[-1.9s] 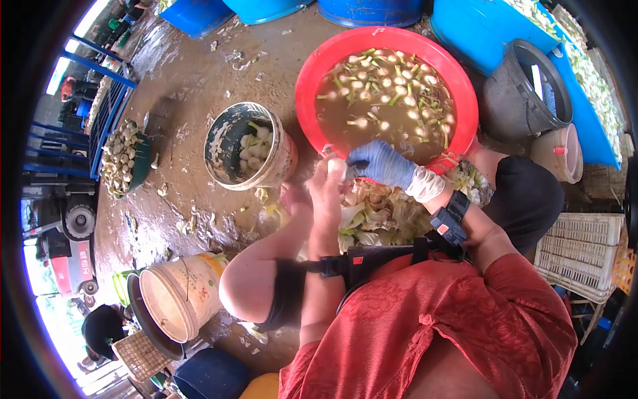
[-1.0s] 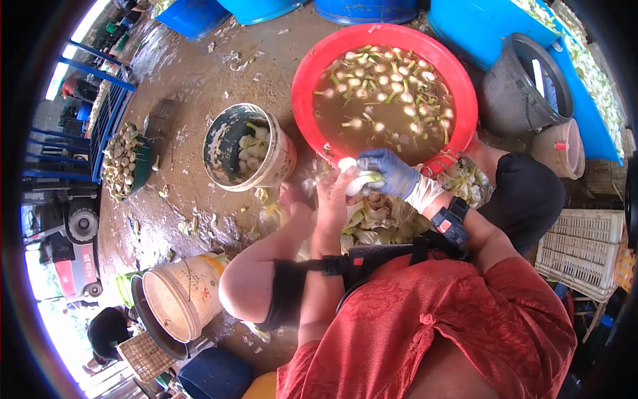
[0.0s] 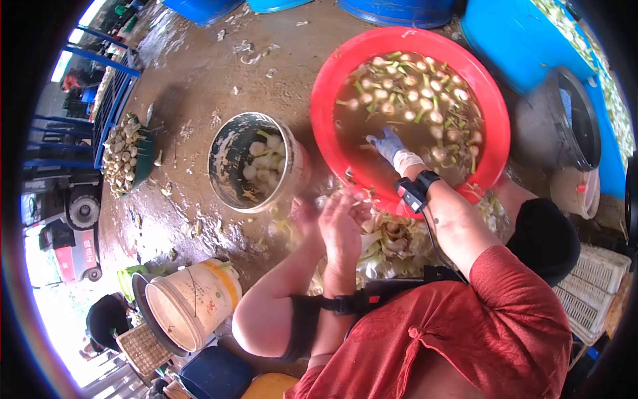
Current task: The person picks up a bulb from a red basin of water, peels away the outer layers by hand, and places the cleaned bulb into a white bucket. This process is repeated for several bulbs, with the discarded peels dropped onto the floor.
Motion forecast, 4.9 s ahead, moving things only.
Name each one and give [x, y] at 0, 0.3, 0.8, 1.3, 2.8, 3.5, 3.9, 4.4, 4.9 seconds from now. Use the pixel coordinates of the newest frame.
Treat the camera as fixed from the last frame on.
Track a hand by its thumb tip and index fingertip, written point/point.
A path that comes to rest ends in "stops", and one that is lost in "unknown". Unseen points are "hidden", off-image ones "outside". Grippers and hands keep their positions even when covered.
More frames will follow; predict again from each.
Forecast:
white garlic bulb with green stem: hidden [354, 161] [349, 203] [358, 211] [360, 223] [371, 220] [377, 217] [382, 227] [385, 236]
left hand: [343, 196]/[350, 191] [336, 196]/[335, 190] [353, 213]/[340, 192] [364, 220]/[354, 206] [358, 231]/[359, 212] [379, 232]/[370, 208] [386, 235]/[379, 212] [393, 233]/[390, 218] [368, 231]/[387, 215]
right hand: [372, 151]/[370, 138] [353, 171]/[348, 148] [367, 205]/[365, 191] [372, 201]/[375, 199] [397, 208]/[391, 208] [384, 220]/[387, 214] [389, 216]/[392, 211] [396, 227]/[400, 221] [419, 194]/[418, 196]

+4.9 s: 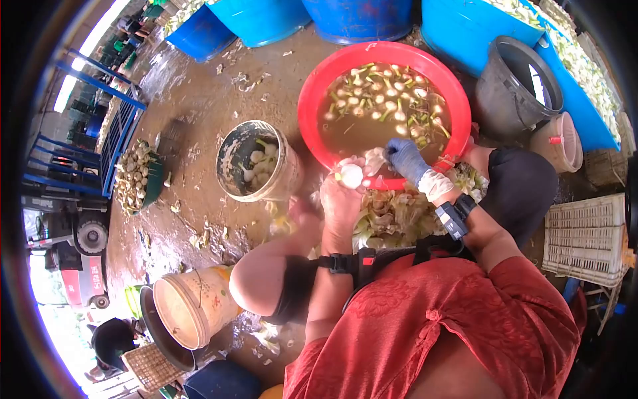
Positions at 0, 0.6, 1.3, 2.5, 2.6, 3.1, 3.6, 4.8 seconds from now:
white garlic bulb with green stem: hidden hidden [334, 151] [333, 165] [335, 164] [331, 166] [336, 167] [345, 174]
small knife: hidden hidden [344, 160] [353, 160] [353, 162] [352, 164] [352, 167] [365, 170]
left hand: [335, 170]/[351, 160] [304, 163]/[317, 160] [331, 156]/[328, 149] [338, 169]/[326, 163] [340, 170]/[328, 163] [325, 173]/[323, 163] [330, 167]/[335, 160] [343, 169]/[347, 167]
right hand: [383, 156]/[383, 158] [365, 142]/[369, 139] [335, 160]/[326, 130] [349, 160]/[350, 158] [349, 162]/[351, 161] [371, 155]/[372, 153] [350, 166]/[348, 161] [359, 167]/[356, 159]

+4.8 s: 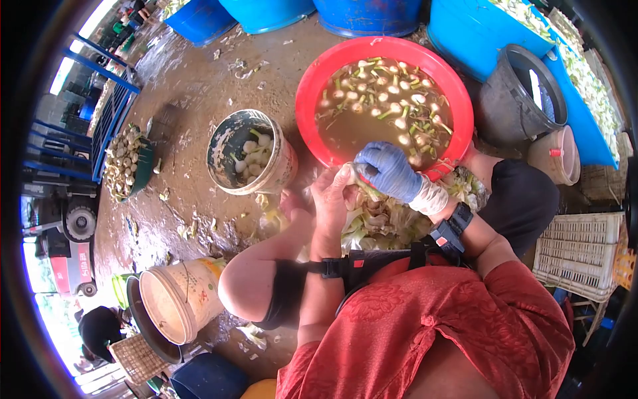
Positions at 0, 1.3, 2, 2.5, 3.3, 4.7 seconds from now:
white garlic bulb with green stem: [346, 175] [355, 171] [264, 162] hidden hidden hidden
small knife: [368, 172] [377, 168] hidden hidden [357, 151] [359, 158]
left hand: [345, 169]/[348, 167] [354, 176]/[348, 155] [259, 176]/[280, 154] [326, 154]/[331, 151] [340, 161]/[333, 149] [321, 162]/[333, 149]
right hand: [362, 168]/[360, 159] [366, 173]/[361, 172] [358, 191]/[357, 184] [407, 140]/[404, 133] [348, 158]/[342, 141] [355, 159]/[348, 150]

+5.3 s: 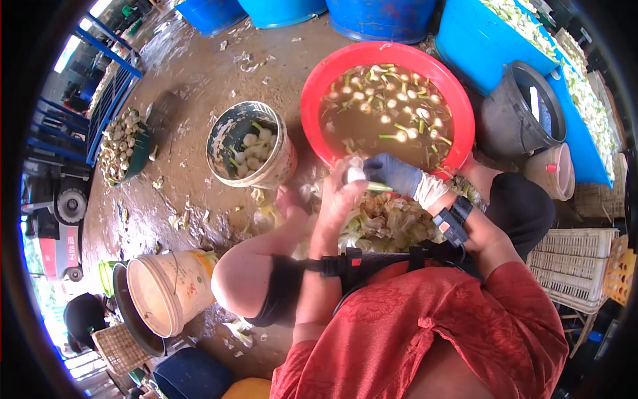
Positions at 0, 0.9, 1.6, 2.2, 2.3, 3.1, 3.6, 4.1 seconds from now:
white garlic bulb with green stem: [356, 177] [265, 142] hidden hidden hidden hidden hidden hidden
white garlic bulb with green stem: hidden hidden [386, 147] [346, 159] [345, 162] [350, 167] [348, 166] [342, 164]
left hand: [362, 181]/[358, 161] [265, 160]/[291, 150] [349, 155]/[345, 152] [357, 167]/[343, 150] [357, 169]/[346, 153] [360, 173]/[349, 157] [359, 172]/[347, 156] [334, 161]/[344, 149]
right hand: [366, 180]/[361, 177] [366, 196]/[363, 190] [387, 143]/[382, 150] [355, 155]/[352, 149] [356, 161]/[351, 150] [363, 160]/[363, 157] [364, 162]/[363, 159] [375, 163]/[378, 164]

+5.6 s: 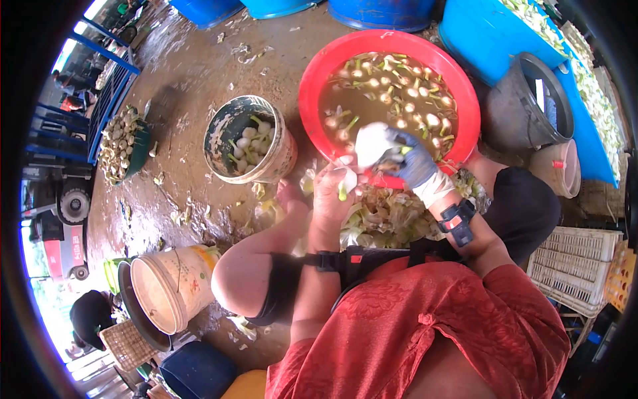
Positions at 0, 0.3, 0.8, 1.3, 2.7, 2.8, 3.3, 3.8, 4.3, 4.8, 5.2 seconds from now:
white garlic bulb with green stem: [347, 182] [264, 150] hidden hidden hidden hidden hidden hidden hidden hidden hidden
white garlic bulb with green stem: hidden hidden hidden [323, 148] [325, 159] [323, 160] [328, 161] [335, 162] [331, 163] [337, 171] [338, 170]
small knife: hidden hidden hidden [342, 152] [353, 147] [355, 146] [365, 136] [359, 147] [361, 150] [358, 161] [355, 168]
left hand: [341, 168]/[351, 161] [265, 160]/[291, 147] [314, 151]/[320, 150] [321, 148]/[325, 142] [324, 162]/[327, 157] [322, 162]/[326, 157] [326, 163]/[328, 155] [332, 162]/[332, 154] [320, 163]/[333, 147] [337, 165]/[340, 154] [335, 170]/[340, 153]
right hand: [392, 139]/[375, 135] [366, 179]/[359, 174] [340, 140]/[341, 128] [331, 157]/[322, 132] [347, 147]/[355, 147] [345, 150]/[356, 149] [356, 139]/[360, 139] [355, 146]/[359, 144] [360, 146]/[355, 141] [346, 171]/[344, 167] [350, 178]/[349, 177]

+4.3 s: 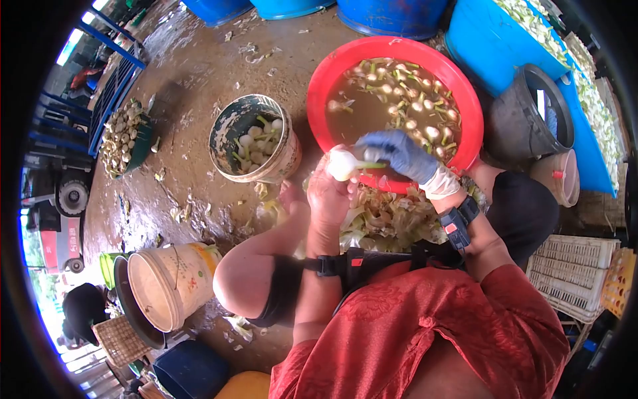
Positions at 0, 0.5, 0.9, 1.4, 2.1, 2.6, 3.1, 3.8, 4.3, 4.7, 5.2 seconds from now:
white garlic bulb with green stem: [342, 165] [346, 173] [347, 172] [352, 179] [353, 183] hidden hidden hidden hidden hidden hidden
white garlic bulb with green stem: hidden hidden hidden hidden hidden hidden [337, 139] [334, 161] [337, 168] [328, 168] [343, 167]
small knife: [372, 153] [367, 163] [364, 171] hidden hidden hidden [352, 141] [353, 157] [356, 161] [358, 165] [361, 170]
left hand: [332, 164]/[344, 149] [347, 167]/[350, 157] [346, 172]/[350, 155] [359, 171]/[356, 159] [357, 178]/[361, 169] [302, 153]/[312, 151] [319, 153]/[319, 152] [345, 165]/[329, 151] [350, 171]/[338, 159] [314, 167]/[324, 156] [344, 162]/[347, 158]
right hand: [371, 149]/[366, 144] [355, 174]/[352, 169] [358, 180]/[357, 180] [366, 178]/[365, 182] [407, 116]/[410, 118] [357, 133]/[354, 129] [346, 147]/[343, 140] [351, 156]/[351, 153] [356, 159]/[357, 157] [372, 184]/[375, 182] [358, 175]/[356, 169]

